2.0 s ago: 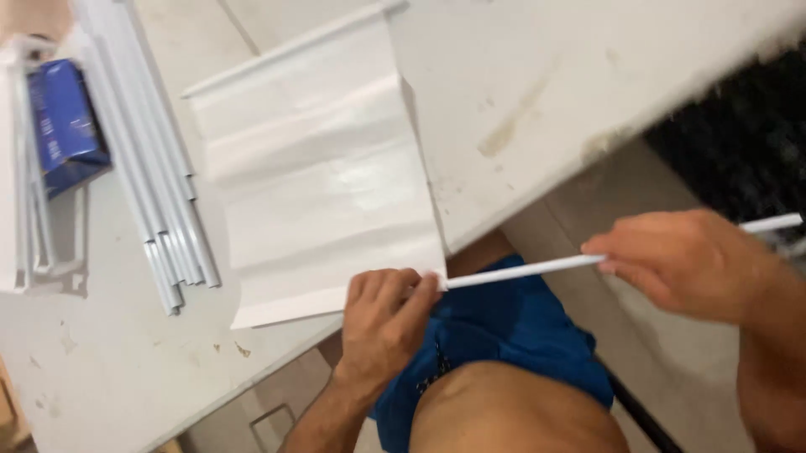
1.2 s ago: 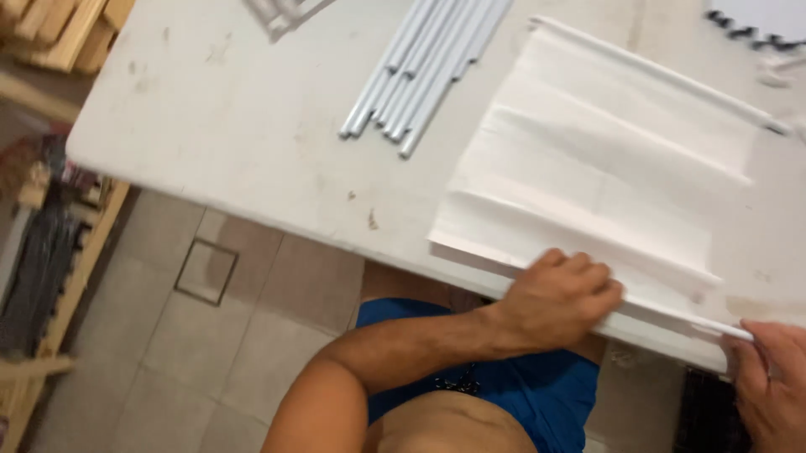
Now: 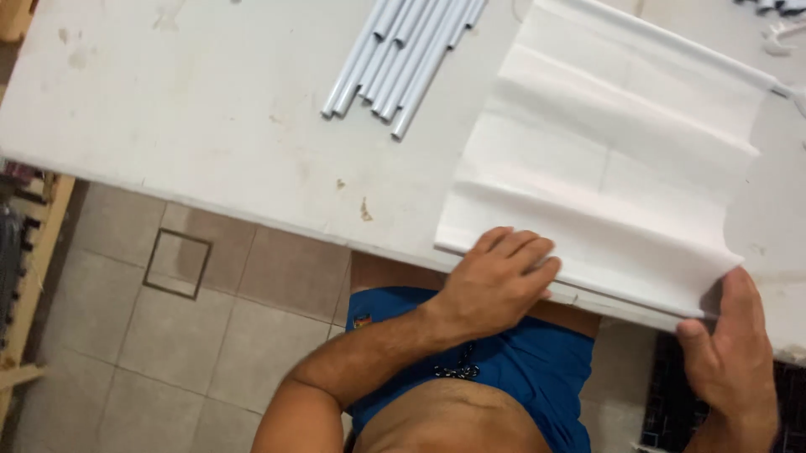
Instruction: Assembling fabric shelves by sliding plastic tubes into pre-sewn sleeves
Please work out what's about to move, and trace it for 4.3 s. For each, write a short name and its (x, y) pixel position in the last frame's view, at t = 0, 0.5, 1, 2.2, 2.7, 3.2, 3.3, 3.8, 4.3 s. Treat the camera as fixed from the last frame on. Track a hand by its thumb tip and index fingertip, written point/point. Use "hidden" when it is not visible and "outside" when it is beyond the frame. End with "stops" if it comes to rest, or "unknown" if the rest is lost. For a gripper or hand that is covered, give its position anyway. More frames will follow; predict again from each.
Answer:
white fabric shelf panel: (607, 164) (579, 165) (563, 166) (550, 160) (553, 152) (530, 151) (522, 148) (507, 160) (542, 176)
long white tube: (579, 284) (579, 295) (571, 293) (575, 286) (579, 286) (550, 286) (543, 285) (521, 285) (565, 294)
left hand: (549, 294)/(554, 264) (508, 258)/(517, 232) (507, 273)/(522, 223) (508, 260)/(502, 218) (511, 258)/(503, 219) (478, 260)/(475, 219) (464, 262)/(464, 219) (435, 240)/(438, 219) (483, 253)/(475, 222)
right hand: (688, 323)/(724, 261) (722, 191)/(763, 135) (726, 123)/(731, 68) outside outside outside outside outside outside

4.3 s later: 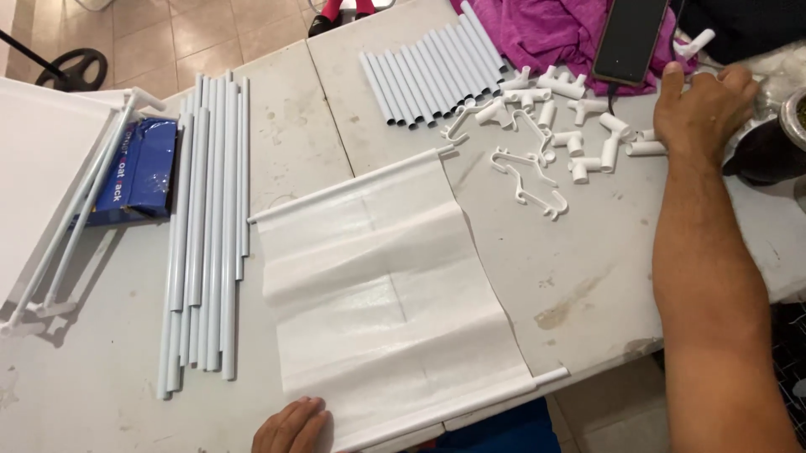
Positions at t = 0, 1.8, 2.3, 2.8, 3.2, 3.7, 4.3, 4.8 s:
white fabric shelf panel: (390, 302) (384, 301) (384, 301) (384, 301) (409, 288) (421, 294) (414, 306) (413, 307)
long white tube: (353, 185) (353, 185) (353, 185) (353, 185) (357, 184) (359, 171) (370, 190) (367, 194)
white plastic corner connector: hidden (470, 192) (467, 186) (495, 162) (487, 161) (485, 139) (503, 143) (504, 150)
left hand: (341, 443)/(326, 413) (452, 332)/(461, 331) unknown
right hand: (671, 64)/(695, 77) (459, 196)/(462, 181) (456, 195)/(456, 179) (481, 174)/(492, 158) (481, 166)/(492, 169) (477, 150)/(479, 143) (509, 147)/(491, 142) (502, 169)/(492, 153)

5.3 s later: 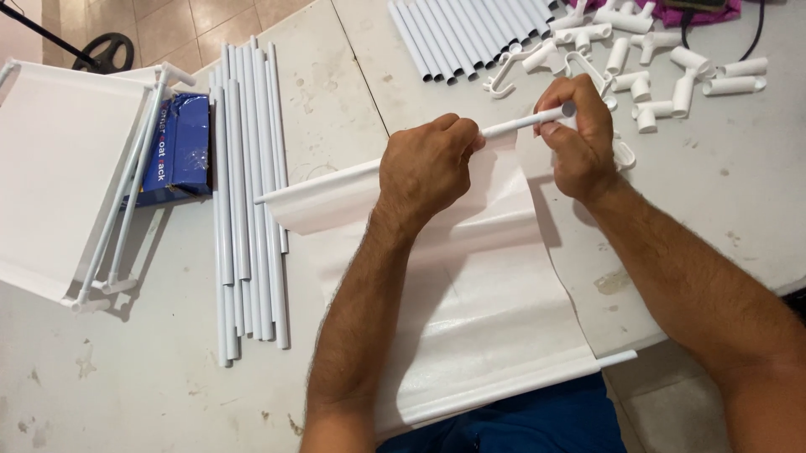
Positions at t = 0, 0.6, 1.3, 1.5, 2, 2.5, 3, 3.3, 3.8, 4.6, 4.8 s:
white fabric shelf panel: (453, 279) (453, 276) (452, 257) (446, 263) (445, 283) (441, 282) (443, 285) (444, 288) (453, 280) stops
long white tube: (403, 160) (389, 161) (446, 114) (449, 125) (416, 168) (412, 172) (410, 184) (409, 189) (427, 182) (418, 180) (425, 184)
white plastic corner connector: (559, 112) (558, 113) (624, 58) (614, 64) (565, 85) (556, 83) (559, 90) (558, 93) (579, 85) (563, 94) (563, 95)
left hand: (460, 141)/(469, 147) (475, 135)/(471, 145) (344, 133)/(325, 155) (326, 165)/(321, 174) (294, 223)/(293, 222) (281, 221)/(284, 240) (277, 252)/(270, 271) (273, 254)/(270, 287) (289, 245)/(289, 254) (266, 241)/(284, 241) (295, 256)/(281, 232)
right hand: (548, 125)/(548, 115) (543, 125)/(544, 120) (620, 57)/(620, 71) (613, 52)/(605, 71) (568, 80)/(565, 93) (558, 85)/(556, 95) (576, 76)/(557, 99) (575, 78)/(559, 100) (680, 58)/(576, 89) (599, 107)/(561, 99) (601, 107)/(563, 95)

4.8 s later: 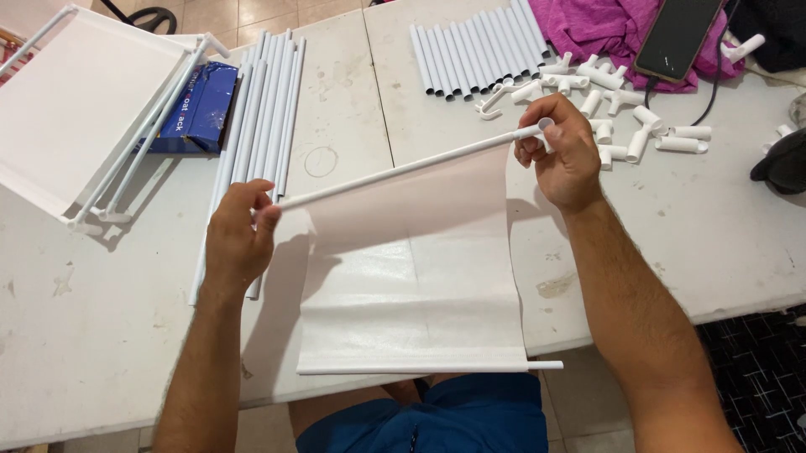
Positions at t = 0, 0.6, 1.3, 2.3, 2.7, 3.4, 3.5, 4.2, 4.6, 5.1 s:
white fabric shelf panel: (409, 267) (393, 271) (366, 244) (413, 262) (415, 258) (426, 261) (425, 262) (448, 273) (416, 258) (414, 263)
long white tube: (429, 367) (429, 367) (429, 325) (521, 245) (508, 239) (505, 243) (504, 243) (507, 247) (505, 240) (504, 237)
long white tube: (401, 169) (367, 161) (292, 154) (296, 234) (310, 237) stops
white plastic corner connector: (536, 128) (457, 101) (350, 69) (318, 146) stops
white plastic corner connector: hidden hidden hidden (559, 65) (559, 65) (559, 65) (559, 65) (571, 65) (554, 13) (541, 46)
left hand: (278, 206)/(271, 187) (297, 217)/(293, 215) (252, 217)/(259, 227) (291, 313)/(281, 287) (443, 186)/(441, 161) (518, 82)/(535, 63) (541, 70)/(550, 60) (555, 70)/(581, 54) (575, 22)/outside (548, 63)/(537, 3)
right hand: (549, 130)/(525, 119) (503, 132)/(508, 112) (434, 336)/(431, 327) (498, 193)/(516, 176) (486, 176)/(508, 152) (485, 179)/(504, 165) stops

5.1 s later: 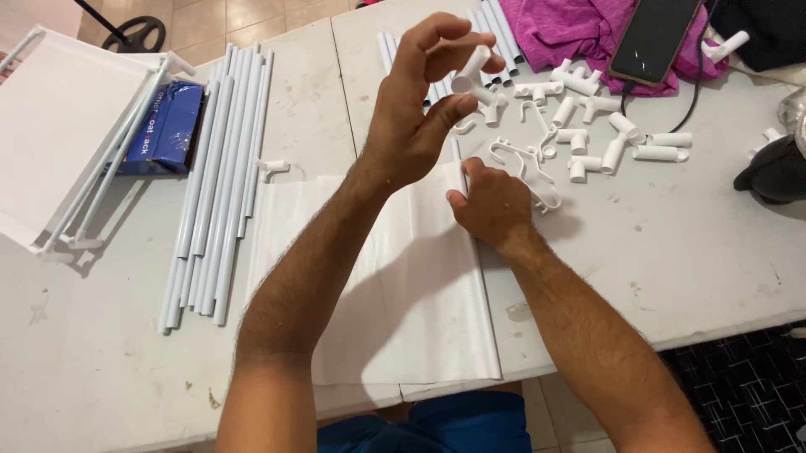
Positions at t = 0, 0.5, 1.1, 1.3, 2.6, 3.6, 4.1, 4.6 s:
white fabric shelf panel: (384, 283) (382, 282) (380, 284) (388, 285) (403, 299) (393, 292) (385, 292) (369, 295)
long white tube: (253, 271) (253, 271) (253, 271) (253, 271) (253, 271) (253, 271) (268, 314) (265, 333)
white plastic corner connector: (272, 167) (272, 167) (272, 167) (272, 167) (272, 167) (272, 167) (280, 190) (264, 201)
white plastic corner connector: (471, 76) (469, 89) (400, 106) (398, 106) (427, 109) (443, 135) (429, 139) (416, 139)
left hand: (479, 93)/(462, 30) (470, 107)/(455, 70) (399, 122)/(409, 96) (399, 111)/(408, 100) (435, 104)/(435, 118) (381, 220)/(377, 187) (281, 311)/(255, 285) (275, 321)/(272, 290)
right hand: (454, 194)/(470, 177) (454, 195)/(471, 172) (453, 195)/(469, 195) (463, 196)/(469, 200) (452, 173)/(456, 195) (453, 179)/(454, 166) (450, 196)/(457, 161) (443, 209)/(443, 161)

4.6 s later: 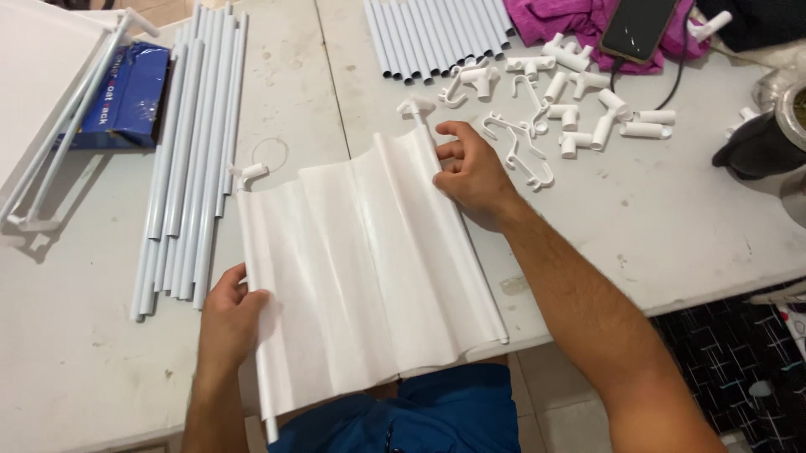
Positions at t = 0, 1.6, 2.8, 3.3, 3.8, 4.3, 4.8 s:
white fabric shelf panel: (365, 271) (310, 252) (310, 252) (304, 256) (345, 230) (333, 234) (301, 266)
long white tube: (460, 226) (279, 150) stops
long white tube: (257, 312) (325, 350) (325, 350) (316, 367) (369, 323) (353, 330) (309, 367)
white plastic corner connector: (248, 174) (182, 357) (201, 356) (182, 382) (187, 366) (182, 375) (163, 375)
white plastic corner connector: (413, 108) (170, 184) stops
white plastic corner connector: hidden hidden hidden (460, 346) (471, 330) (451, 341) (493, 320)
left hand: (264, 301)/(258, 268) (316, 388)/(318, 343) (188, 401)/(184, 355) (158, 387)/(167, 362) (166, 387)/(166, 347) (173, 395)/(169, 358) (158, 392)/(159, 358)
right hand: (439, 183)/(438, 133) (467, 76)/(450, 60) (538, 269)/(528, 253) (453, 338)/(448, 338) (468, 314)/(457, 325) (445, 329)/(438, 336) (470, 315)/(478, 309)

